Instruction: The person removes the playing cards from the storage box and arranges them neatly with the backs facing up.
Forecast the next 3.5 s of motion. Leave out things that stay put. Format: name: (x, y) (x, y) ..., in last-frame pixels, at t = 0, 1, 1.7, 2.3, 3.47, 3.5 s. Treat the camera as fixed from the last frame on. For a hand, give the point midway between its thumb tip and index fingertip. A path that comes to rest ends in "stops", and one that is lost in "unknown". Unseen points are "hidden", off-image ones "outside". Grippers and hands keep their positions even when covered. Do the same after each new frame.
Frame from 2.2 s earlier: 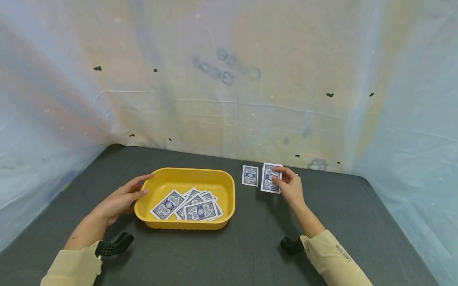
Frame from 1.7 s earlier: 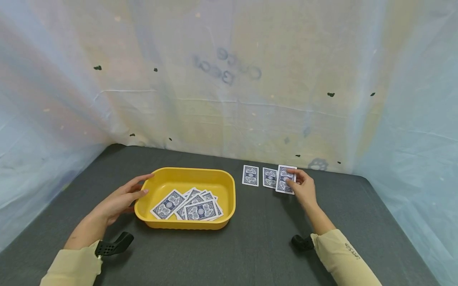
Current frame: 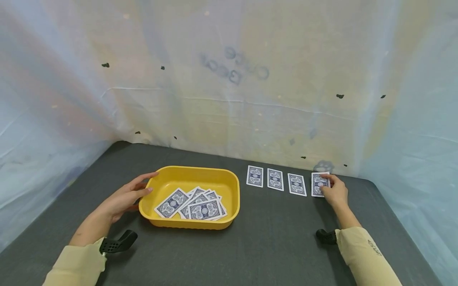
right hand: (321, 183) (319, 189) (304, 177) (281, 175) (230, 175) (229, 176)

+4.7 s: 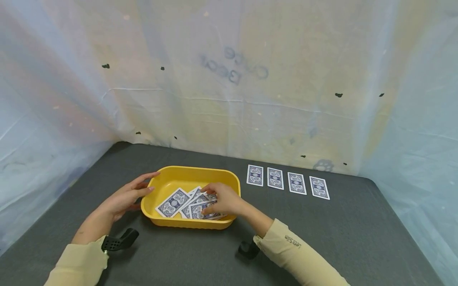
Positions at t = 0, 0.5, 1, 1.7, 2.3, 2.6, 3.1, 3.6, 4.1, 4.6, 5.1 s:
blue-backed playing card: (206, 210) (208, 210) (207, 206) (204, 192) (215, 184) (224, 183) (244, 184) (256, 191) (254, 197) (253, 201) (253, 201)
right hand: (198, 203) (201, 211) (202, 203) (205, 183) (218, 177) (227, 176) (247, 177) (259, 183) (257, 190) (256, 195) (255, 197)

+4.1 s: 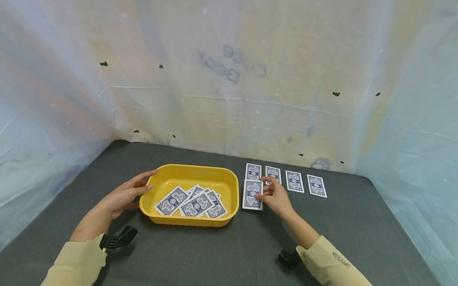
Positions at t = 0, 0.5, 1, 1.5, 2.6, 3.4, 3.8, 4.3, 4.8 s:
blue-backed playing card: (197, 205) (197, 205) (197, 205) (197, 205) (197, 205) (197, 205) (197, 205) (205, 206) (205, 198)
right hand: (255, 188) (254, 193) (254, 195) (251, 192) (212, 180) (190, 198) (189, 207) (195, 205) (201, 185)

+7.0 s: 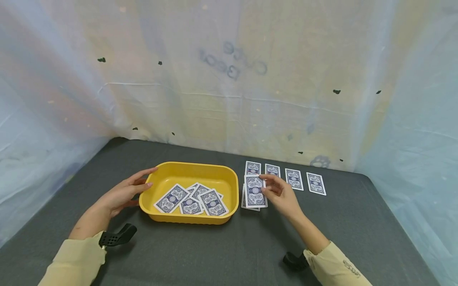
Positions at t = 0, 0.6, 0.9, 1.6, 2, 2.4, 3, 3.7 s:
blue-backed playing card: (256, 191) (268, 196) (274, 197) (276, 201) stops
right hand: (257, 185) (271, 191) (276, 192) (275, 198) (274, 201) (271, 194) (250, 177) (218, 176)

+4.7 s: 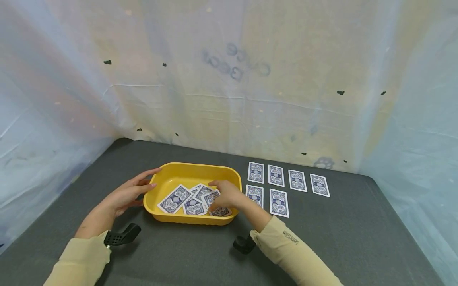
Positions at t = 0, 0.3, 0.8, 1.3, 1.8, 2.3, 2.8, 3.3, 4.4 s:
blue-backed playing card: (217, 203) (217, 203) (216, 202) (212, 197) (216, 188) (228, 184) (241, 187) (261, 191) (294, 202)
right hand: (205, 198) (206, 202) (207, 197) (207, 185) (216, 169) (223, 175) (236, 177) (256, 182) (290, 196)

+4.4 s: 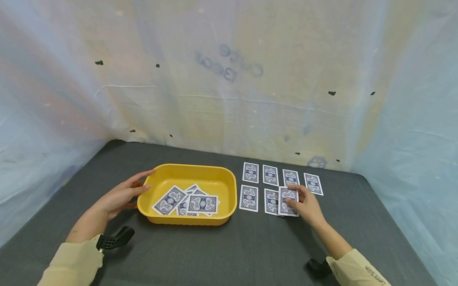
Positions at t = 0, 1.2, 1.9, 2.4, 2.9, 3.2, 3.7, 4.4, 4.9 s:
blue-backed playing card: (288, 201) (296, 205) stops
right hand: (285, 195) (294, 199) (292, 203) (286, 193) (268, 183) (249, 177) (225, 174) (201, 183) (196, 190)

